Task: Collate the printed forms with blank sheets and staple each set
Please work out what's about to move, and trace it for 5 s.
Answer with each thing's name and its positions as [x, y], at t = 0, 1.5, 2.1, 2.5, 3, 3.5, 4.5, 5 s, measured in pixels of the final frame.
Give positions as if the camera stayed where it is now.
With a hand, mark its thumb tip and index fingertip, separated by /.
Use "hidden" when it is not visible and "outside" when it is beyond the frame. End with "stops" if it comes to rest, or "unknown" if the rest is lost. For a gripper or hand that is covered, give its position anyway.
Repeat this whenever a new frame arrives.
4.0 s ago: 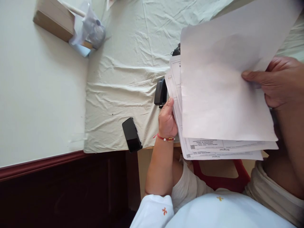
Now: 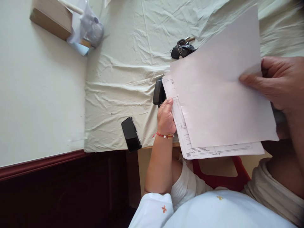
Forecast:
stack of printed forms and blank sheets: [219, 95] [218, 100] [216, 103] [216, 105] [217, 107] [218, 107] [211, 107] [222, 119]
left hand: [172, 97]/[176, 96] [170, 98]/[172, 94] [172, 97]/[176, 96] [172, 97]/[177, 95] [173, 96]/[177, 96] [172, 96]/[176, 97] [171, 102]/[173, 95] [173, 104]/[174, 95]
right hand: [239, 78]/[239, 74] [239, 78]/[235, 78] [229, 85]/[228, 84] [230, 85]/[230, 86] [230, 85]/[228, 86] [231, 86]/[231, 87] unknown

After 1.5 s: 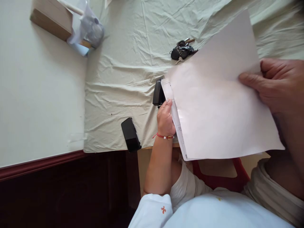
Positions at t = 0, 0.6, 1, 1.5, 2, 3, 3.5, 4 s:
stack of printed forms and blank sheets: [219, 100] [216, 104] [216, 106] [217, 107] [218, 107] [212, 107] [222, 119] [223, 127]
left hand: [170, 99]/[172, 95] [172, 98]/[176, 96] [172, 97]/[177, 95] [173, 96]/[177, 96] [173, 96]/[177, 98] [171, 103]/[173, 96] [173, 104]/[174, 96] [179, 105]/[176, 101]
right hand: [239, 79]/[235, 79] [229, 85]/[228, 85] [230, 86]/[230, 87] [230, 86]/[229, 86] [231, 86]/[231, 88] unknown

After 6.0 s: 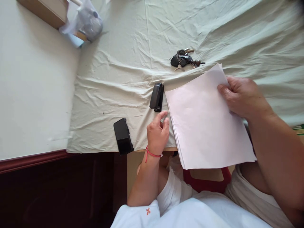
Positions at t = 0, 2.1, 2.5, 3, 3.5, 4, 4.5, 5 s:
stack of printed forms and blank sheets: hidden [208, 128] [214, 131] [213, 134] [218, 133] [217, 128] stops
left hand: [169, 118]/[169, 112] [175, 104]/[174, 101] [185, 109]/[185, 107] [184, 104]/[187, 109] [188, 105]/[189, 113] [185, 104]/[186, 117] [187, 104]/[188, 115] [183, 105]/[186, 112]

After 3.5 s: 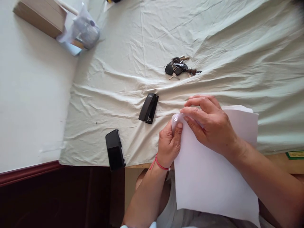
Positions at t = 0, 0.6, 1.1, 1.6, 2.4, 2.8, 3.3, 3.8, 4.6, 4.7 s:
stack of printed forms and blank sheets: [216, 161] [215, 154] [217, 155] [216, 154] [217, 153] stops
left hand: [181, 122]/[183, 129] [177, 122]/[180, 134] [180, 122]/[182, 132] [175, 122]/[180, 129] [178, 124]/[182, 125] [181, 124]/[182, 125] [182, 125]/[183, 125] [182, 126]/[184, 125] stops
right hand: [189, 118]/[181, 115] [186, 116]/[178, 116] [186, 116]/[181, 119] [187, 115]/[185, 119] [189, 114]/[187, 118] [189, 114]/[187, 117] [190, 115]/[184, 116] [190, 114]/[189, 116] stops

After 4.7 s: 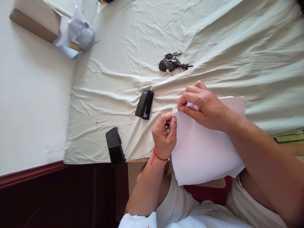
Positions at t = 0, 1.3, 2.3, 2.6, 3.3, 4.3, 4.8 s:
stack of printed forms and blank sheets: [208, 139] [208, 141] [193, 130] [204, 128] [216, 162] [209, 159] [213, 153]
black stapler: [144, 104] [144, 104] [144, 104] [144, 104] [145, 106] [150, 108] [150, 108]
left hand: [175, 119]/[177, 119] [173, 118]/[176, 123] [139, 106]/[150, 103] unknown
right hand: [181, 106]/[181, 109] [174, 112]/[175, 117] [203, 109]/[202, 115] [209, 109]/[205, 113] [202, 122]/[207, 133] [199, 123]/[200, 131] [202, 115]/[205, 125]

